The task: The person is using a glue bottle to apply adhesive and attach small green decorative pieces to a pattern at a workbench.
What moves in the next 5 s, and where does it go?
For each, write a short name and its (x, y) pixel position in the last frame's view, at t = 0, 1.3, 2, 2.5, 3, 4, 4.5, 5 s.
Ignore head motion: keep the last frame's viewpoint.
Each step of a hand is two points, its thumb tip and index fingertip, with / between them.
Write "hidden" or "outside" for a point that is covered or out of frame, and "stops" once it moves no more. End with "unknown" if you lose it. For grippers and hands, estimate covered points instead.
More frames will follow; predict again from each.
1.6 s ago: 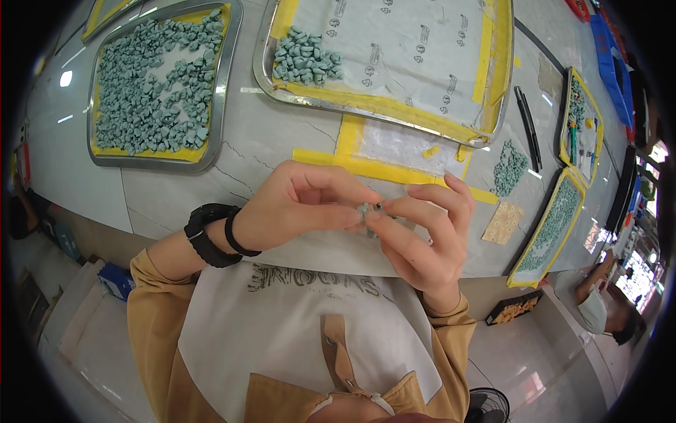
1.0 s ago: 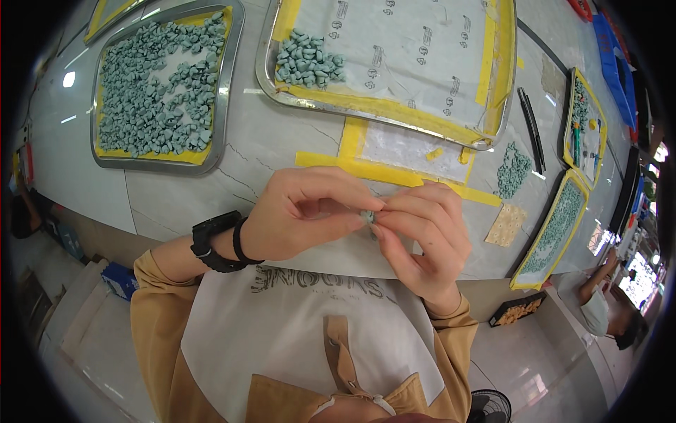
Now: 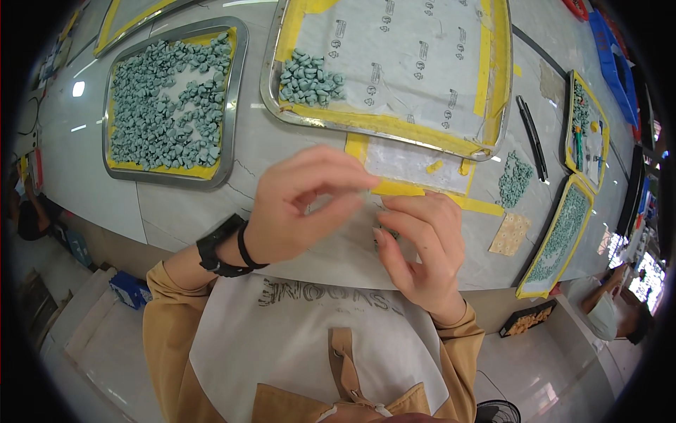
white glue bottle with yellow nozzle: hidden (394, 252) (436, 291) (422, 286) (423, 282) (425, 283) (407, 241) (408, 242)
left hand: (344, 201)/(369, 178) (355, 217)/(371, 210) (353, 241)/(374, 225) (354, 235)/(378, 209) (357, 237)/(379, 212) (355, 235)/(375, 208) (349, 239)/(366, 214) (353, 244)/(370, 222)
right hand: (384, 229)/(389, 217) (376, 254)/(393, 230) (403, 333)/(439, 262) (413, 338)/(396, 254) (416, 300)/(396, 245) (415, 298)/(397, 248) (413, 234)/(402, 215) (500, 204)/(505, 201)

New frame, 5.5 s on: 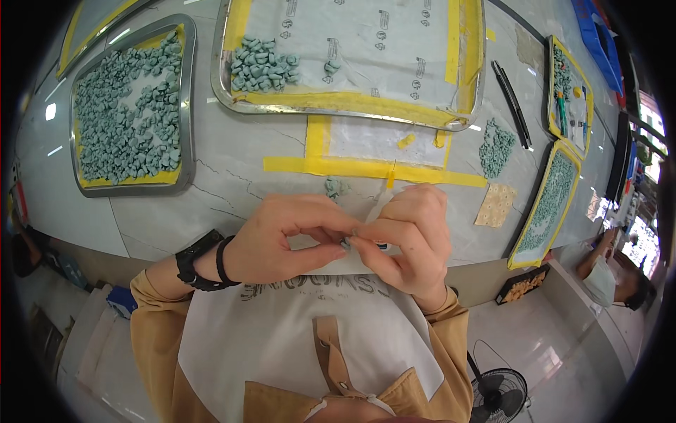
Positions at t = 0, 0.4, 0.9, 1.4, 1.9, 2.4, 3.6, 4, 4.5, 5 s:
white glue bottle with yellow nozzle: (380, 217) (380, 217) (380, 217) (380, 217) (380, 217) (380, 217) (429, 286) (409, 282) (405, 279) (407, 277)
small green decorative piece: (345, 243) (341, 217) (344, 223) (342, 218) (339, 210) (337, 197) hidden hidden hidden hidden
small green decorative piece: hidden hidden hidden hidden hidden hidden (333, 221) (336, 205) stops
left hand: (332, 252)/(354, 230) (325, 229)/(342, 203) (326, 237)/(340, 213) (322, 227)/(335, 214) (323, 221)/(336, 202) (320, 209)/(329, 196) (321, 232)/(339, 213) (322, 214)/(341, 192) stops
right hand: (355, 237)/(366, 227) (357, 234)/(365, 227) (350, 223)/(359, 219) (348, 216)/(357, 215) (353, 219)/(356, 210) (353, 209)/(353, 200) (413, 345)/(410, 241) (387, 317)/(366, 242) (385, 291)/(364, 235) (388, 282)/(369, 233)

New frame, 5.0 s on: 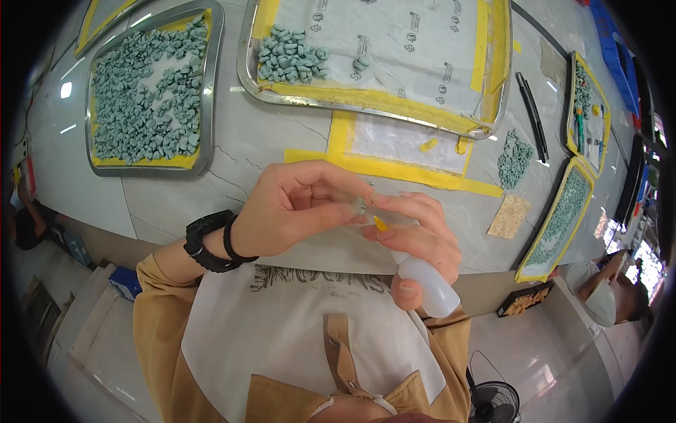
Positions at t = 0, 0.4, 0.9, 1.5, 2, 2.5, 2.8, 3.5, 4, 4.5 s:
white glue bottle with yellow nozzle: (423, 280) (402, 249) (406, 226) stops
small green decorative piece: (359, 205) (351, 202) (353, 215) (362, 244) (345, 239) (331, 230) (323, 226) (362, 213) (358, 220) (353, 201)
left hand: (342, 213)/(365, 192) (336, 212)/(356, 190) (339, 226)/(358, 204) (346, 250)/(377, 224) (334, 248)/(362, 215) (322, 230)/(343, 206) (322, 233)/(343, 208) (341, 218)/(363, 201) (333, 222)/(357, 212) (333, 212)/(354, 191)
right hand: (403, 284)/(387, 234) (399, 224)/(401, 204) (508, 198)/(514, 196) (484, 205)/(494, 200) (486, 201)/(494, 198) (367, 236)/(385, 230) (366, 229)/(387, 222) (371, 227)/(378, 216) (360, 220)/(369, 212) (366, 209)/(368, 202)

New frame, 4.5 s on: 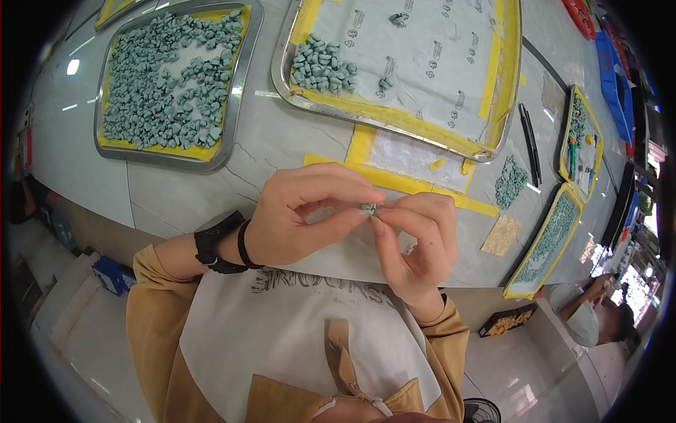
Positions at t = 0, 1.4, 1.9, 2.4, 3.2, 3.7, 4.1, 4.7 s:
white glue bottle with yellow nozzle: (407, 239) (407, 239) (407, 239) (407, 239) (425, 256) (439, 287) (434, 289) (427, 285)
small green decorative piece: (369, 209) (368, 200) (372, 208) (378, 153) (385, 65) stops
left hand: (351, 219)/(374, 200) (351, 205)/(375, 191) (350, 208)/(376, 198) (361, 189)/(387, 175) (346, 217)/(354, 210) (356, 218)/(372, 198) (356, 203)/(378, 186) (356, 212)/(375, 193)
right hand: (380, 218)/(386, 211) (378, 211)/(382, 203) (383, 216)/(387, 206) (396, 214)/(402, 207) (386, 252)/(421, 224) (396, 326)/(420, 233) (407, 336)/(409, 241) (410, 295)/(394, 236)

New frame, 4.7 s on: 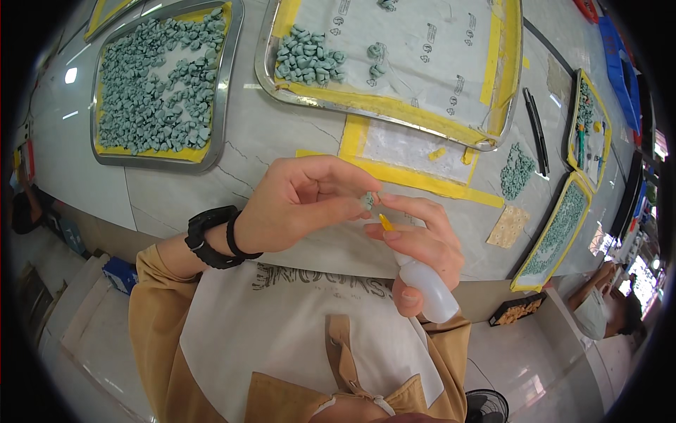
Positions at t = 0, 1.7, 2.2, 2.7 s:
small green decorative piece: (367, 200) (363, 213) stops
left hand: (349, 208)/(369, 187) (346, 221)/(369, 201) (344, 218)/(367, 200) (345, 215)/(363, 200)

